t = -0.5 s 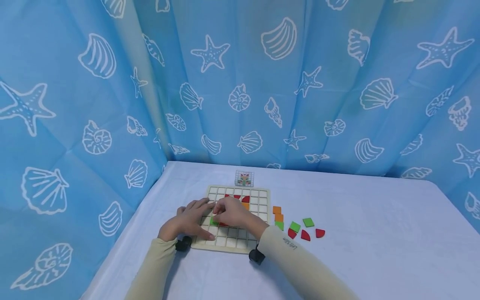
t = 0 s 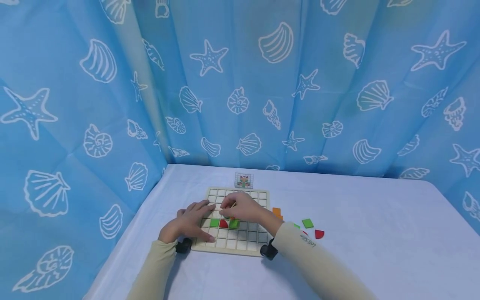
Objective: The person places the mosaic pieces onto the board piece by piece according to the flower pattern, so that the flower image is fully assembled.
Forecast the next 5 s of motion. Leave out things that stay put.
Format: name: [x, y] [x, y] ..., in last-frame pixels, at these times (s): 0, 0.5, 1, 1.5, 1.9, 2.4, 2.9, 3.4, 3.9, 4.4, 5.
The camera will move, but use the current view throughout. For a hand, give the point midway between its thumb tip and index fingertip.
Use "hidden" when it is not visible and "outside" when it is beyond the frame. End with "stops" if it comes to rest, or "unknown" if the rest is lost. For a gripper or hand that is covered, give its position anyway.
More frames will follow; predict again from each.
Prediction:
red quarter-circle tile: [319, 234] [319, 234] [319, 234] [319, 234] [319, 234] [319, 233] [317, 230] [295, 214] [283, 212] [272, 212] [258, 214]
right hand: [225, 208] [259, 194] [284, 196] [300, 214] [307, 224] [313, 231] [311, 228] [293, 214] [281, 211] [271, 210] [258, 211]

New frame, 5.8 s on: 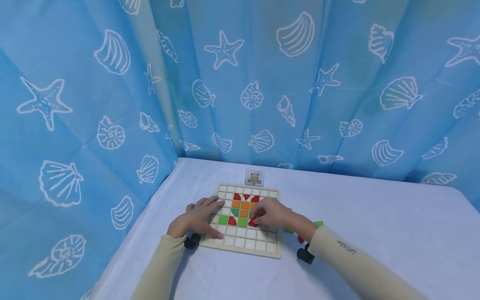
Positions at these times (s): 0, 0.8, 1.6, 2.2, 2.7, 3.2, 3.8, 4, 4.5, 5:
right hand: [254, 218] [254, 221] [264, 211] [292, 208] [318, 216] [318, 224] [317, 222] [317, 222] [318, 221] [319, 216]

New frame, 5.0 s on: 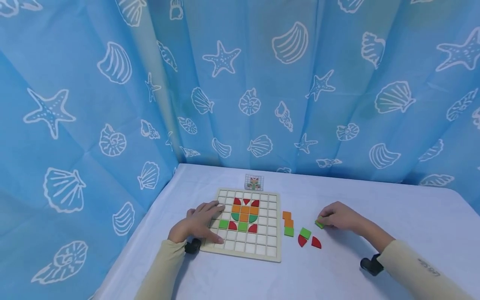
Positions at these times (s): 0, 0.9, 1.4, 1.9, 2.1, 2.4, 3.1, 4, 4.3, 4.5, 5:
green square tile: [319, 224] [293, 200] [268, 211] [263, 224] [262, 228] stops
red quarter-circle tile: [316, 242] [316, 242] [316, 242] [316, 242] [316, 242] [316, 242] [316, 242] [316, 242] [315, 241] [314, 240] [308, 229]
right hand: [318, 219] [292, 196] [271, 208] [265, 220] [265, 224] [263, 227] [263, 222] [292, 220] [304, 231] [308, 234] [299, 227]

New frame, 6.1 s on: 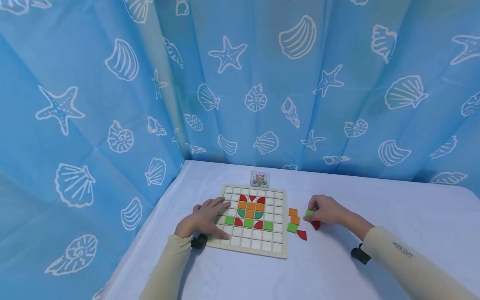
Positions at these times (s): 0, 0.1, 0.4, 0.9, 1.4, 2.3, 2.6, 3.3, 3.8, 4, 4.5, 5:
green square tile: [308, 214] [308, 213] [308, 209] [305, 200] [298, 192] [265, 199] [256, 207] [247, 224] [248, 228] [248, 229] stops
right hand: [307, 213] [307, 212] [305, 211] [303, 200] [298, 190] [267, 195] [259, 201] [249, 218] [250, 223] [251, 224] [251, 228] [250, 224]

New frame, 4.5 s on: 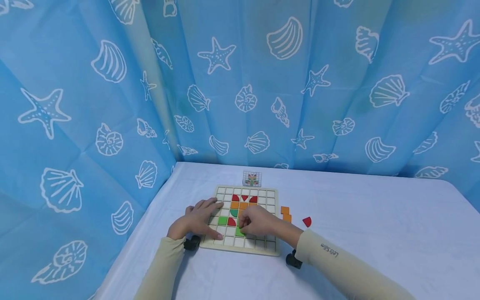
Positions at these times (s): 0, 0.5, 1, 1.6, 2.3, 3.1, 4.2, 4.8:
orange square tile: [285, 210] [285, 210] [285, 210] [285, 210] [285, 210] [287, 206] [287, 205] [287, 195]
right hand: [244, 227] [243, 223] [256, 208] [281, 202] [282, 206] [286, 204] [286, 204] [285, 191]

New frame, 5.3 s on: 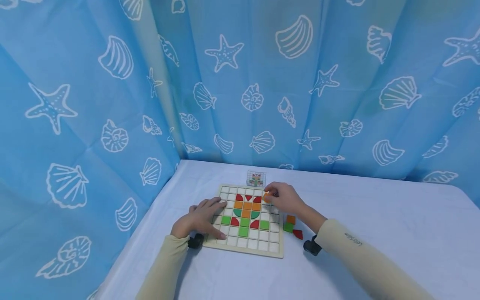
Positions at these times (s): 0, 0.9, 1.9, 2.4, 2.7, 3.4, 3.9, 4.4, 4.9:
orange square tile: [268, 197] [234, 224] [233, 231] stops
right hand: [267, 193] [238, 220] [237, 226] [238, 222] [247, 218] [282, 215] [294, 228] [295, 232] [296, 228]

